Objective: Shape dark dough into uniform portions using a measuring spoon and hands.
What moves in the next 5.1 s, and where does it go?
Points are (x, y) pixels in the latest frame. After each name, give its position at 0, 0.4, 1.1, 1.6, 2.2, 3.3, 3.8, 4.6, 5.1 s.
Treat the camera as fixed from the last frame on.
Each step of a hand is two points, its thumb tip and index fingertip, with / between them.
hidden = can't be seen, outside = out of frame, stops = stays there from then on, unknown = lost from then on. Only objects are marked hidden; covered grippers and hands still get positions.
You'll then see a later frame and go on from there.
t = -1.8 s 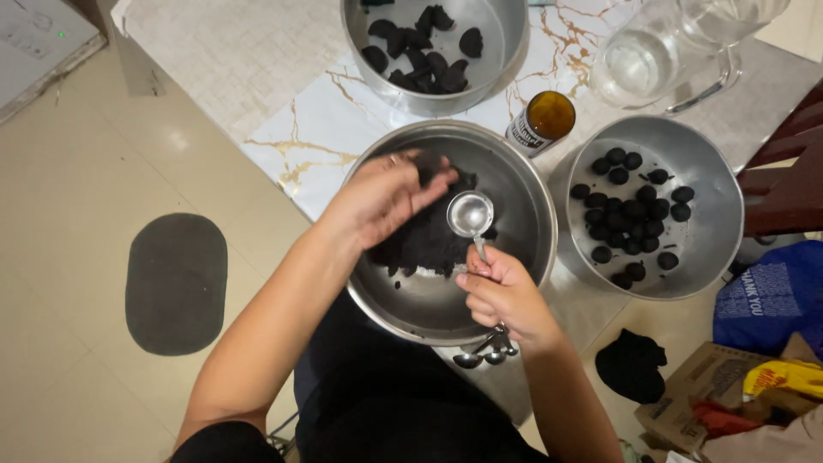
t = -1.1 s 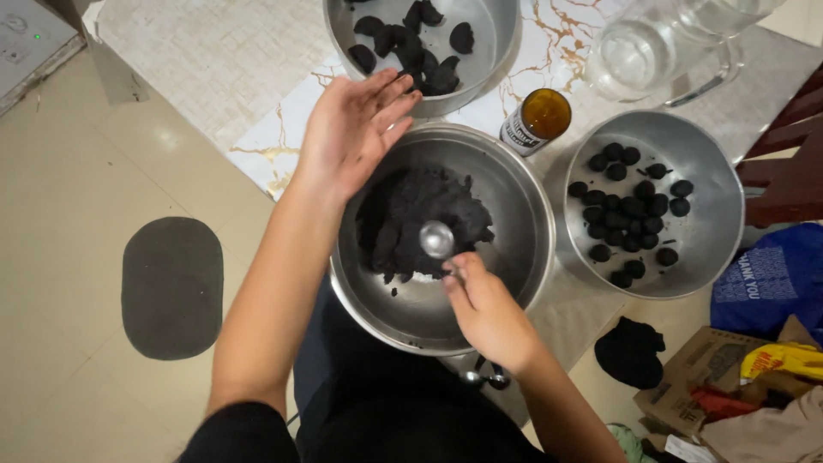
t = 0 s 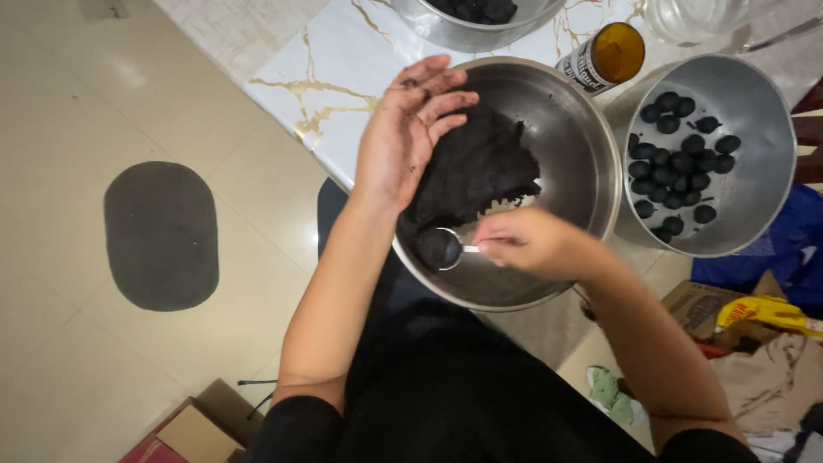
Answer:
metal measuring spoon set: (476, 248) (522, 203) (535, 200) (539, 210) (523, 202) (529, 203) (523, 217) (549, 193) (538, 194)
dark dough portion: (437, 247) (496, 186) (503, 177) (500, 178) (497, 178) (500, 184) (515, 173) (540, 155) hidden
left hand: (416, 91)/(444, 61) (491, 121)/(519, 165) (470, 133)/(472, 120) (563, 162)/(534, 162) (503, 66)/(477, 109) (517, 77)/(541, 117) (584, 149)/(539, 175) (510, 119)/(488, 117) (588, 106)/(581, 88)
right hand: (483, 253)/(486, 256) (528, 210)/(523, 220) (534, 208)/(535, 230) (525, 215)/(519, 223) (520, 211)/(528, 233) (522, 216)/(533, 235) (512, 231)/(524, 243) (551, 202)/(551, 220) (535, 205)/(542, 226)

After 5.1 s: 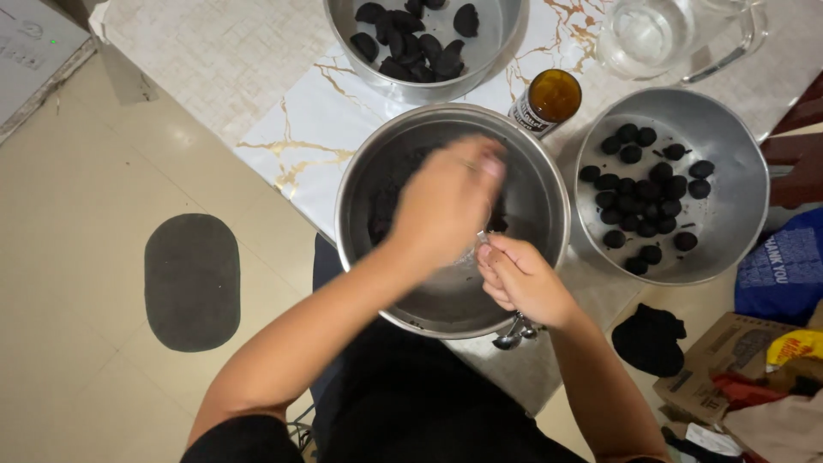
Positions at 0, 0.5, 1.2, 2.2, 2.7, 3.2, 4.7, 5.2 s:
metal measuring spoon set: (485, 239) (475, 252) (478, 254) (493, 237) (498, 236) (501, 235) (494, 239) (486, 238)
dark dough portion: hidden hidden hidden (481, 201) (488, 199) (489, 198) (482, 199) (432, 151)
left hand: (495, 166)/(494, 149) (502, 152)/(492, 143) (512, 186)/(502, 180) (398, 153)/(462, 190) (440, 174)/(455, 163) (437, 208)/(458, 189) (500, 211)/(514, 240) (418, 164)/(435, 134)
right hand: (483, 250)/(491, 270) (468, 274)/(474, 277) (458, 276)/(482, 277) (469, 257)/(494, 268) (473, 259)/(500, 265) (476, 257)/(504, 263) (472, 288)/(498, 264) (468, 282)/(495, 263)

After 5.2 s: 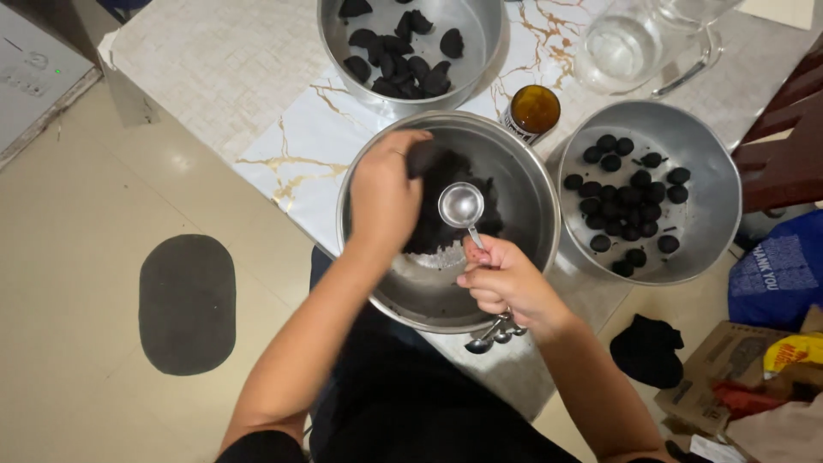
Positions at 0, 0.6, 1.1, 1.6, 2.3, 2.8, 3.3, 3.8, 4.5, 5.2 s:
metal measuring spoon set: (477, 239) (475, 247) (473, 258) (488, 241) (416, 241) (462, 236) (446, 256) (465, 251) (474, 241) (462, 241)
dark dough portion: hidden hidden hidden hidden (377, 233) (426, 221) hidden hidden hidden hidden
left hand: (410, 170)/(424, 140) (399, 148)/(410, 125) (362, 80)/(375, 59) (357, 141)/(363, 114) (346, 130)/(359, 108) (407, 179)/(454, 210) (444, 167)/(434, 202) (484, 206)/(483, 151) (477, 217)/(479, 170) (450, 153)/(484, 184)
right hand: (462, 282)/(487, 263) (464, 290)/(488, 271) (481, 283)/(479, 265) (500, 253)/(501, 250) (423, 237)/(413, 243) (467, 249)/(463, 247) (452, 266)/(453, 269) (464, 255)/(455, 253) (471, 244)/(471, 264) (462, 250)/(465, 269)

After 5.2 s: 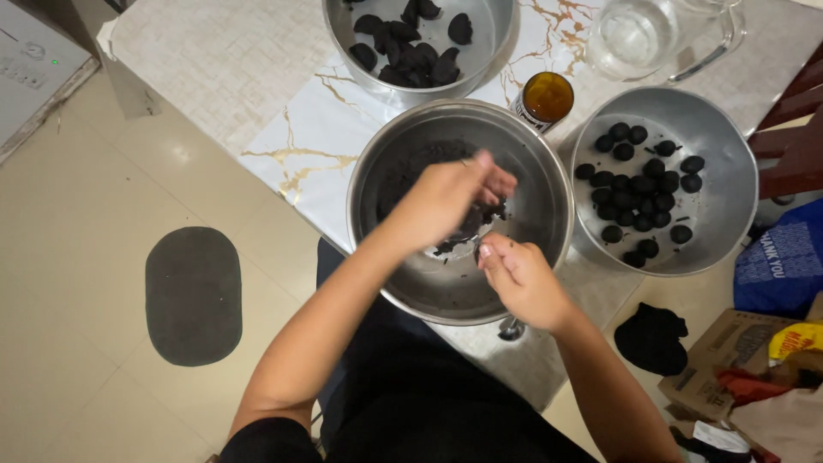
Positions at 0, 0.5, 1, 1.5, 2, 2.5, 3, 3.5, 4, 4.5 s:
metal measuring spoon set: (482, 240) (502, 226) (494, 233) (502, 233) (505, 238) (507, 239) (506, 238) (496, 259) (488, 246) (502, 232)
dark dough portion: hidden hidden (481, 214) (486, 201) stops
left hand: (473, 152)/(506, 184) (517, 232)/(531, 157) (475, 171)/(477, 104) (450, 166)/(459, 142) (439, 212)/(488, 225) (466, 242)/(483, 235) (429, 219)/(464, 214) (500, 188)/(489, 150) (523, 173)/(485, 195) (438, 138)/(452, 123)
right hand: (483, 249)/(486, 268) (511, 239)/(504, 247) (496, 246)/(494, 267) (511, 235)/(488, 249) (549, 224)/(489, 238) (554, 223)/(491, 244) (551, 224)/(482, 235) (517, 243)/(483, 266) (478, 256)/(465, 252) (509, 229)/(473, 238)

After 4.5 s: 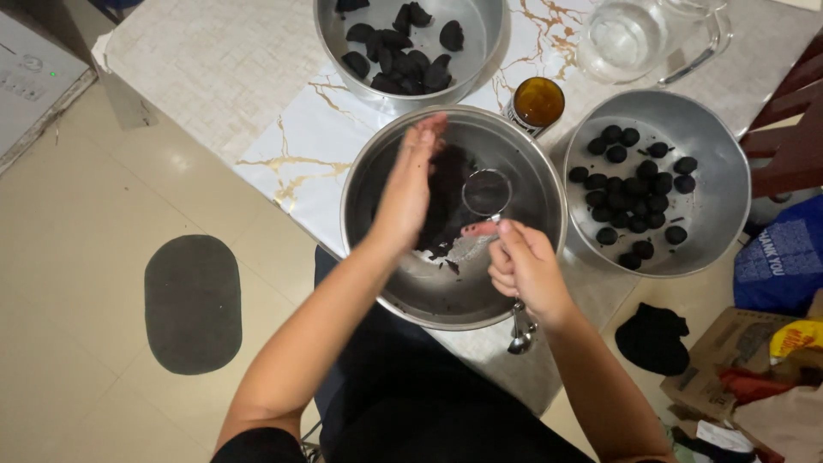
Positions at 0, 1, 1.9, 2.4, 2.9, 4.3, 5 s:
metal measuring spoon set: (499, 226) (507, 233) (518, 228) (516, 225) (517, 230) (505, 230) (475, 254)
dark dough portion: (486, 192) (494, 194) (509, 187) (507, 186) (509, 190) (494, 192) hidden
left hand: (432, 134)/(447, 118) (435, 166)/(463, 169) (404, 150)/(404, 187) (461, 181)/(451, 183) (459, 203)/(433, 219) (429, 199)/(455, 157) (516, 187)/(494, 199)
right hand: (506, 223)/(471, 234) (567, 209)/(468, 219) (572, 205)/(474, 217) (568, 203)/(479, 212) (572, 206)/(476, 216) (543, 201)/(467, 218) (464, 289)/(490, 281)

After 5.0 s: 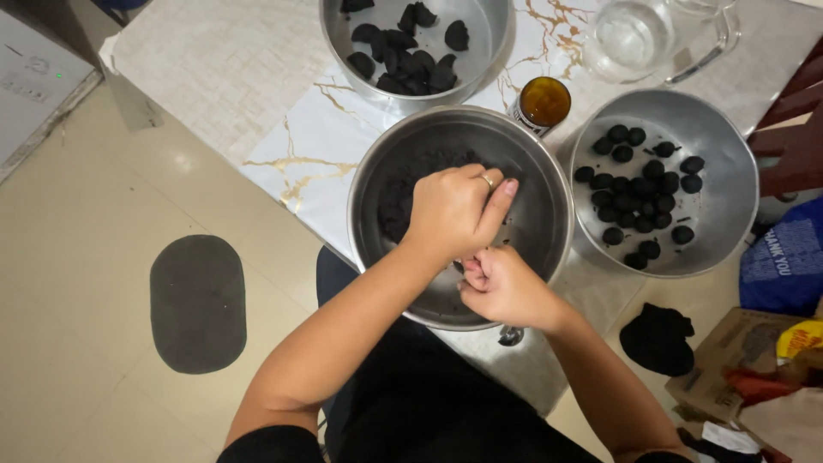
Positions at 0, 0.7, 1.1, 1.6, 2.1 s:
metal measuring spoon set: (475, 253) (480, 239) (472, 233) (485, 239) (478, 233)
dark dough portion: hidden hidden hidden (470, 207) (446, 179)
left hand: (515, 186)/(493, 198) (502, 155)/(500, 171) (487, 133)/(492, 121) (489, 174)/(489, 183) (484, 182)/(467, 190)
right hand: (463, 288)/(489, 280) (454, 270)/(472, 258) (457, 267)/(473, 258) (461, 274)/(493, 257) (515, 227)/(482, 266)

